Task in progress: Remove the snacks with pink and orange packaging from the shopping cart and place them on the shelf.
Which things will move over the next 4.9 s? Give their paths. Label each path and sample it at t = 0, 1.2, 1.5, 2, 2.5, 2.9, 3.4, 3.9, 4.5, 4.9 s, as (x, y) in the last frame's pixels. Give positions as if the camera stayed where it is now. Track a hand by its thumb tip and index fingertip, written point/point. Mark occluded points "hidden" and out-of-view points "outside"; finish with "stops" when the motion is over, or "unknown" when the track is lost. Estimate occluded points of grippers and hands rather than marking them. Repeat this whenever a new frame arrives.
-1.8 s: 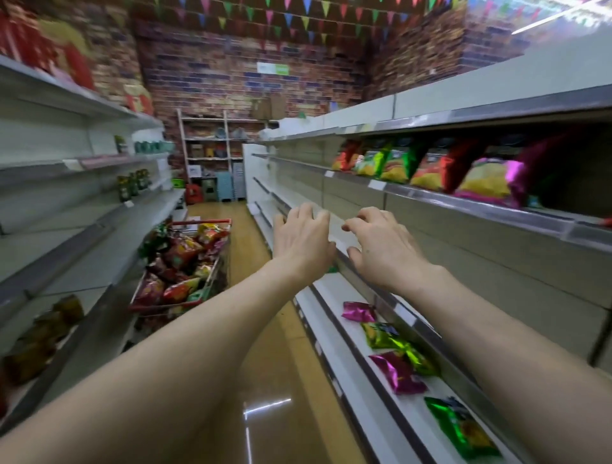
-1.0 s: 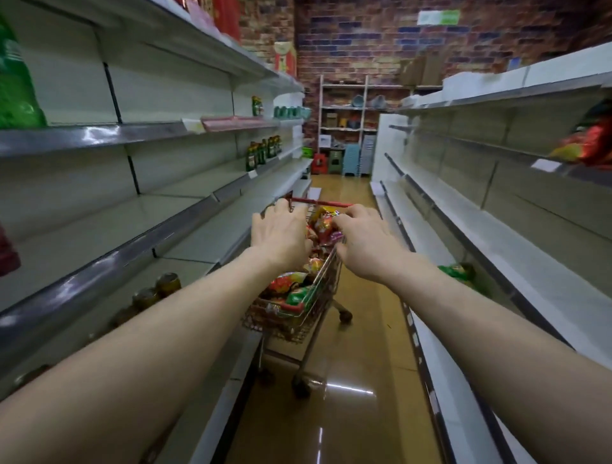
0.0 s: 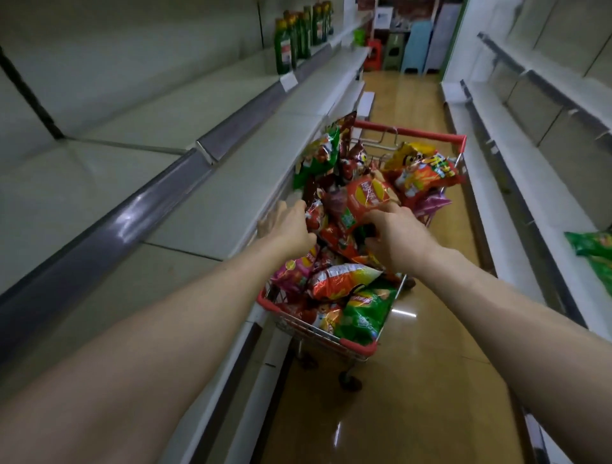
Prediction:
pink Lay's chip bag: (294, 272) (300, 261) (291, 268) (297, 243) (341, 196) (527, 202) hidden hidden hidden hidden
orange and white snack bag: (342, 280) (342, 280) (347, 277) (352, 238) (425, 202) outside hidden hidden hidden hidden
left hand: (315, 235)/(302, 207) (316, 268)/(286, 264) (306, 267)/(282, 264) (309, 238)/(290, 232) (361, 200)/(348, 184) (569, 209)/(528, 184) unknown
right hand: (369, 237)/(364, 218) (329, 295)/(323, 259) (330, 286)/(328, 260) (342, 215)/(358, 217) (419, 171)/(423, 166) outside unknown

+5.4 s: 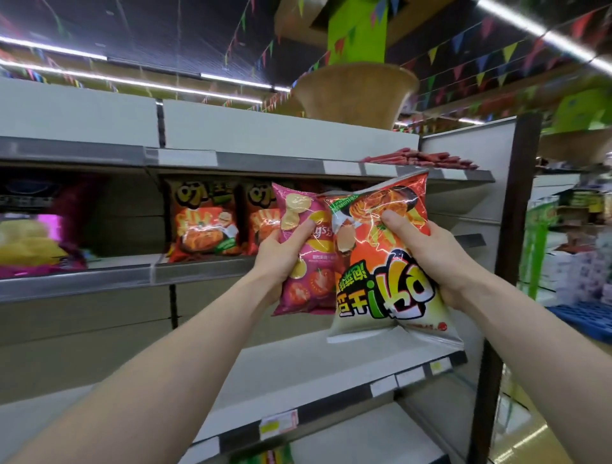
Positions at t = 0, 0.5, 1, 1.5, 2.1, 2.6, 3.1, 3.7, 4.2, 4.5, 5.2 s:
pink Lay's chip bag: (307, 252) (379, 230) (413, 222) (424, 220) (394, 216) (384, 213) hidden hidden hidden hidden hidden
orange and white snack bag: (386, 260) (441, 243) (465, 233) (466, 228) (427, 223) (402, 230) (406, 221) (413, 216) (405, 207) (405, 219) (382, 214)
left hand: (316, 223)/(305, 230) (387, 209)/(377, 217) (426, 195)/(401, 210) (433, 201)/(416, 212) (393, 197)/(394, 200) (381, 194)/(381, 201) (433, 190)/(404, 196) (429, 211)/(430, 219) (431, 196)/(430, 207) (430, 207)/(426, 213) (393, 215)/(380, 217)
right hand: (379, 216)/(382, 225) (437, 204)/(434, 219) (468, 199)/(460, 215) (479, 198)/(470, 213) (442, 195)/(432, 209) (421, 196)/(417, 196) (431, 201)/(423, 212) (450, 198)/(441, 208) (445, 206)/(447, 204) (446, 199)/(439, 205) (411, 216)/(406, 220)

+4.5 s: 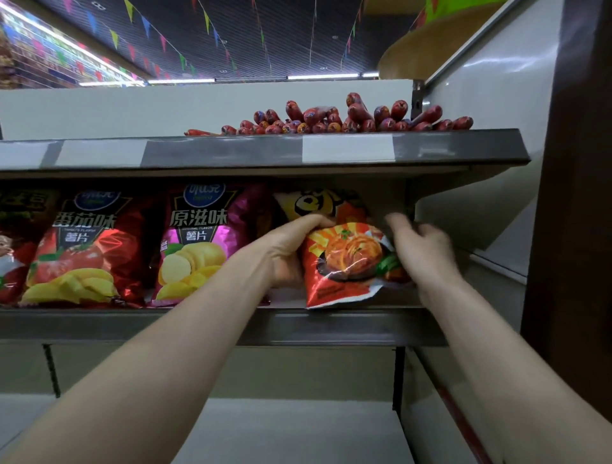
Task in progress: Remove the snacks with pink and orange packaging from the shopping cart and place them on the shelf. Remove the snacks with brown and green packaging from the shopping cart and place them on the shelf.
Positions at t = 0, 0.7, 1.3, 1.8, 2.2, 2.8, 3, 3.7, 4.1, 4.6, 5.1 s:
orange and white snack bag: (340, 247) (320, 233) (324, 231) (319, 225) (317, 229) (317, 229) hidden hidden hidden hidden hidden
left hand: (341, 229)/(341, 241) (300, 240)/(290, 240) (318, 217)/(308, 212) (317, 250)/(318, 210) (289, 245)/(286, 214) outside outside unknown
right hand: (390, 210)/(403, 223) (320, 245)/(330, 250) (332, 273)/(334, 227) (334, 265)/(327, 250) (314, 278)/(306, 229) outside outside unknown

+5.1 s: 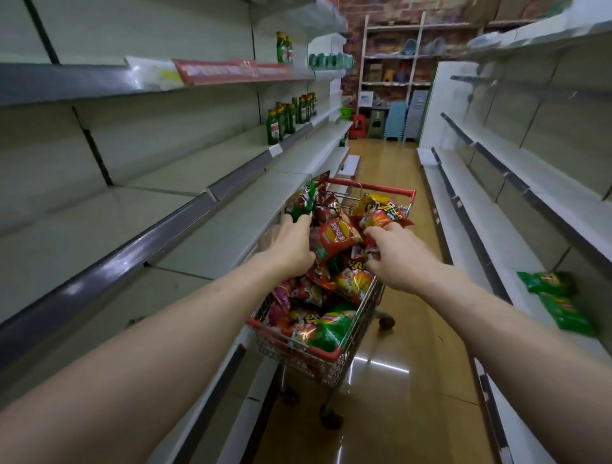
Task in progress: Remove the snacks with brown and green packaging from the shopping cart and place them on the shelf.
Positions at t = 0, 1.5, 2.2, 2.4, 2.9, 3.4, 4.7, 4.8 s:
green snack bag: (302, 201) (306, 191) (311, 184) (321, 174) (331, 184) (330, 184) (477, 118) (511, 110)
brown snack bag: (319, 184) (319, 184) (319, 184) (318, 186) (313, 193) (309, 196) (437, 131) (471, 126)
left hand: (312, 253)/(308, 219) (302, 192)/(288, 194) (303, 178)/(302, 194) (311, 179)/(317, 187) (306, 183)/(303, 192) (315, 180)/(311, 201) (451, 129)/(431, 113) (485, 124)/(465, 108)
right hand: (365, 259)/(364, 229) (310, 196)/(316, 189) (323, 182)/(324, 184) (338, 167)/(334, 175) (330, 184)/(331, 192) (332, 182)/(331, 191) (461, 121)/(503, 107) (499, 115)/(544, 100)

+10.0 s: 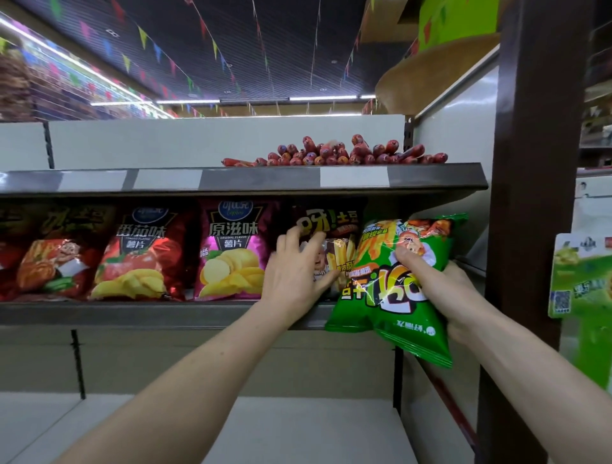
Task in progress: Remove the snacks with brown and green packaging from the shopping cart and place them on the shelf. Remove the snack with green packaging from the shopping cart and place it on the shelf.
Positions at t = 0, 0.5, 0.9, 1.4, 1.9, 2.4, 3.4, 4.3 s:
green snack bag: (400, 282) (397, 281) (334, 279) (280, 272) (286, 273) (166, 305) outside outside
brown snack bag: (325, 247) (328, 246) (335, 246) (343, 245) (334, 240) (334, 240) hidden hidden
left hand: (339, 266)/(320, 227) (332, 272)/(335, 242) (332, 251)/(343, 272) (281, 247)/(270, 253) (287, 246)/(278, 253) (157, 267)/(175, 290) outside unknown
right hand: (390, 250)/(399, 251) (390, 250)/(399, 249) (343, 235)/(331, 258) (334, 257)/(352, 243) (316, 233)/(318, 234) (172, 272)/(181, 282) outside outside

